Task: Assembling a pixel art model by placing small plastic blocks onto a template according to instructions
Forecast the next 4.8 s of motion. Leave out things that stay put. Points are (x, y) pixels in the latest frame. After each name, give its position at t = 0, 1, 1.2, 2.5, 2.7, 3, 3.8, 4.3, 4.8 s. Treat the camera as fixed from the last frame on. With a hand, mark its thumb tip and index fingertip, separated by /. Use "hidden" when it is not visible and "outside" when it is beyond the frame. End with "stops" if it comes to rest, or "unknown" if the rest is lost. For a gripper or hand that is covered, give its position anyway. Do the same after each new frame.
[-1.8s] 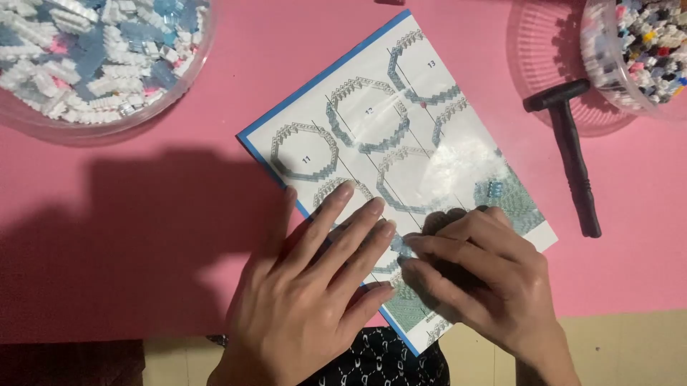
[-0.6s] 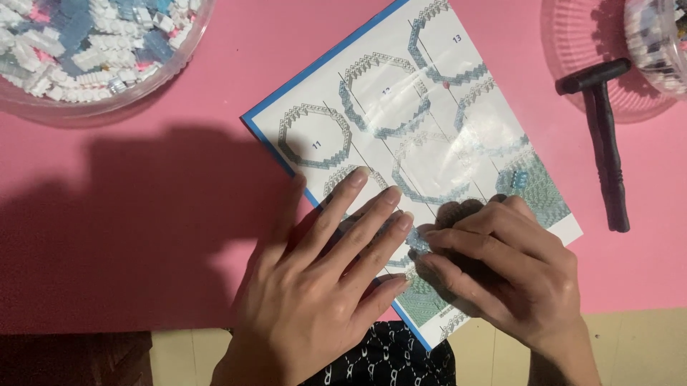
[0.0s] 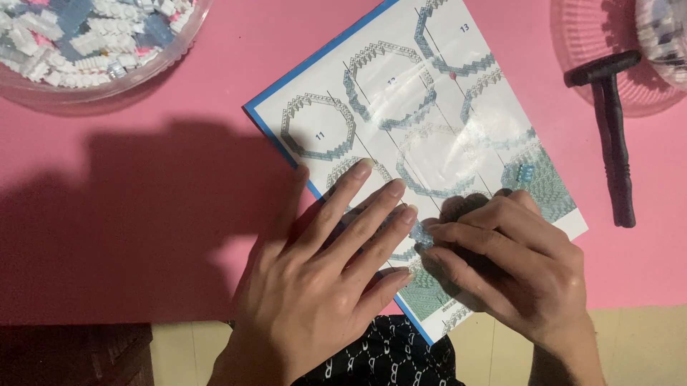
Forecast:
small black hammer: (613, 129) (613, 129) (610, 130) (512, 281) (594, 171) (590, 81) stops
left hand: (418, 267)/(412, 206) (416, 267)/(412, 213) (414, 277)/(412, 215) (416, 291)/(404, 210) (406, 289)/(443, 235) (399, 282)/(405, 259) (374, 219)/(390, 223) (378, 215)/(395, 216) (377, 219)/(393, 214)
right hand: (425, 257)/(434, 233) (532, 254)/(558, 206) (606, 185)/(650, 161) (525, 301)/(509, 276) (611, 216)/(605, 240) (553, 159)/(559, 167) outside outside outside

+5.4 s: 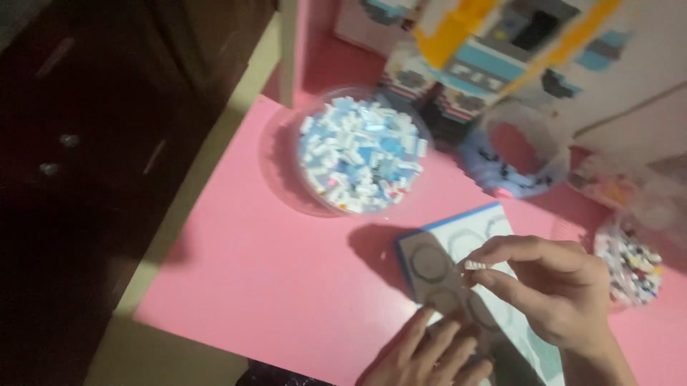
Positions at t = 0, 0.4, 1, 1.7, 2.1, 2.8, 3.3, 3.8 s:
small white block: (476, 265) (451, 216) hidden hidden hidden hidden hidden hidden
left hand: (479, 362)/(480, 356) (482, 379)/(492, 358) (461, 354)/(474, 338) (449, 355)/(468, 339) (461, 356)/(468, 340) (454, 348)/(469, 336) (448, 343)/(454, 330) (452, 340)/(466, 332)
right hand: (475, 277)/(477, 257) (458, 213)/(457, 220) (414, 168)/(411, 167) (389, 186)/(384, 174) (393, 161)/(390, 167) (389, 140)/(384, 122) (368, 113)/(370, 105) (378, 112)/(376, 111)

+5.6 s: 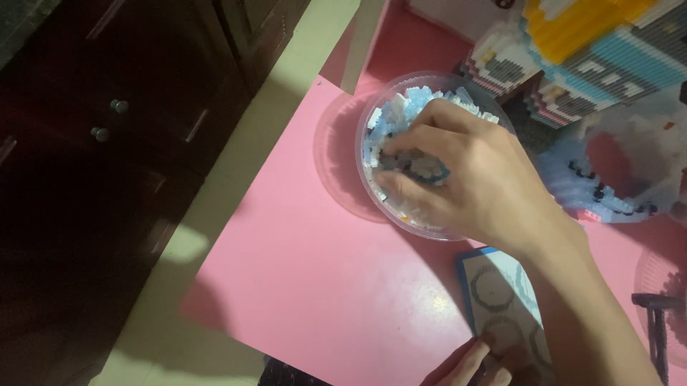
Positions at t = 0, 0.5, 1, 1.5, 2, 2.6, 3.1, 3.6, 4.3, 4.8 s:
small translucent blue block: hidden hidden hidden (590, 372) outside outside outside outside stops
right hand: (384, 175)/(385, 148) (384, 180)/(386, 174) (396, 165)/(392, 183) (593, 383)/(593, 379) outside outside outside outside stops

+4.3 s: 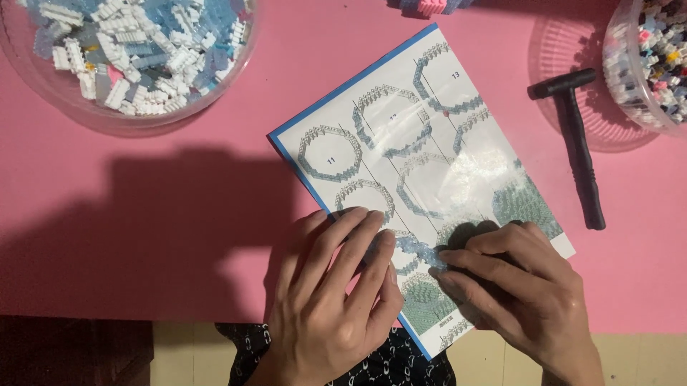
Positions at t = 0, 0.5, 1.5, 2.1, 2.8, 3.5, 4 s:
small black hammer: (575, 140) (575, 140) (575, 140) (532, 312) (522, 318) (561, 189) (561, 189)
curved strip of joined blue blocks: (409, 246) (409, 246) (409, 246) (409, 246) (409, 246) (390, 244) (342, 251)
left hand: (383, 252)/(389, 236) (384, 250)/(391, 235) (384, 263)/(391, 236) (375, 262)/(384, 235) (370, 259)/(379, 238) (373, 250)/(368, 261) (320, 280)/(301, 278)
right hand: (443, 279)/(445, 258) (442, 280)/(445, 256) (549, 191)/(601, 159) (551, 340)/(540, 314) (534, 343)/(511, 310) (541, 225)/(589, 196) (319, 364)/(329, 306)

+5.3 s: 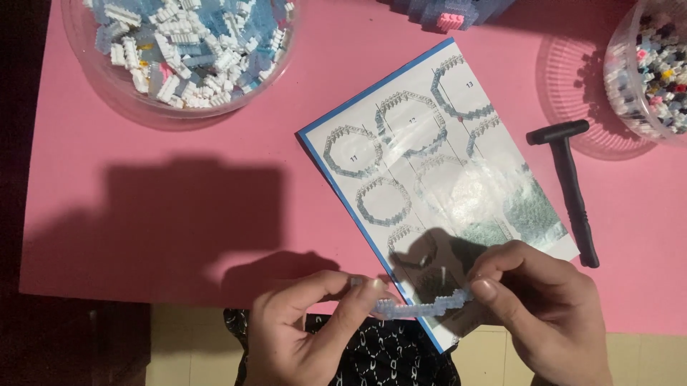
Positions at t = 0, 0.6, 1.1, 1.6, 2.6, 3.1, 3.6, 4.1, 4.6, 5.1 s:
small black hammer: (570, 184) (570, 184) (570, 184) (570, 184) (570, 184) (570, 184) (570, 184) (567, 155) (384, 129) (390, 127)
curved strip of joined blue blocks: (421, 310) (391, 251) (389, 258) (387, 254) hidden hidden (414, 253) stops
small translucent blue block: hidden hidden hidden hidden (205, 45) outside (515, 224) (494, 236) (491, 238) (489, 239)
left hand: (376, 283)/(392, 294) (368, 243)/(337, 218) (410, 308)/(369, 225) (411, 336)/(388, 242) (361, 343)/(381, 260) (403, 311)/(389, 252) (408, 304)/(399, 242) (409, 299)/(401, 237) (408, 301)/(398, 243) (412, 299)/(403, 241)
right hand: (477, 283)/(479, 291) (447, 235)/(454, 227) (401, 342)/(411, 253) (386, 350)/(395, 258) (250, 52)/(275, 37) (271, 13)/(287, 12) (522, 238)/(520, 216) (574, 172)/(593, 171) (398, 152)/(412, 110) (491, 267)/(497, 228)

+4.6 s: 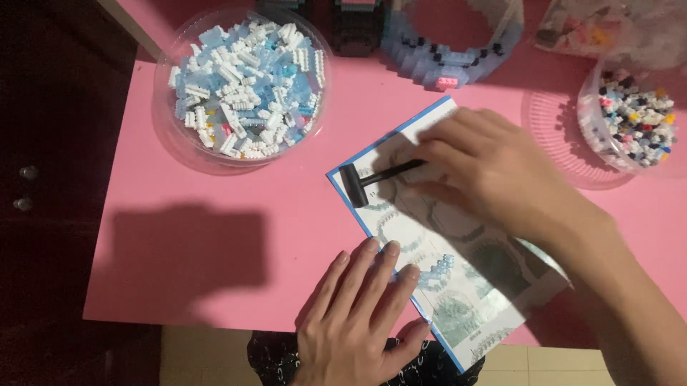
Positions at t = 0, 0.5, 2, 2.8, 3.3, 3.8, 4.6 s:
small translucent blue block: (495, 260) (494, 263) hidden (473, 266) (469, 263) (464, 262) (461, 264)
left hand: (427, 317)/(415, 266) (430, 316)/(419, 265) (454, 327)/(441, 281) (452, 319)/(427, 285) (444, 310)/(440, 281) (440, 305)/(439, 280) (440, 296)/(446, 274)
right hand: (409, 189)/(419, 155) (499, 289)/(501, 253) (494, 288)/(533, 291) (480, 300)/(489, 250) (465, 283)/(477, 256) (463, 283)/(467, 255) (460, 285)/(457, 252)

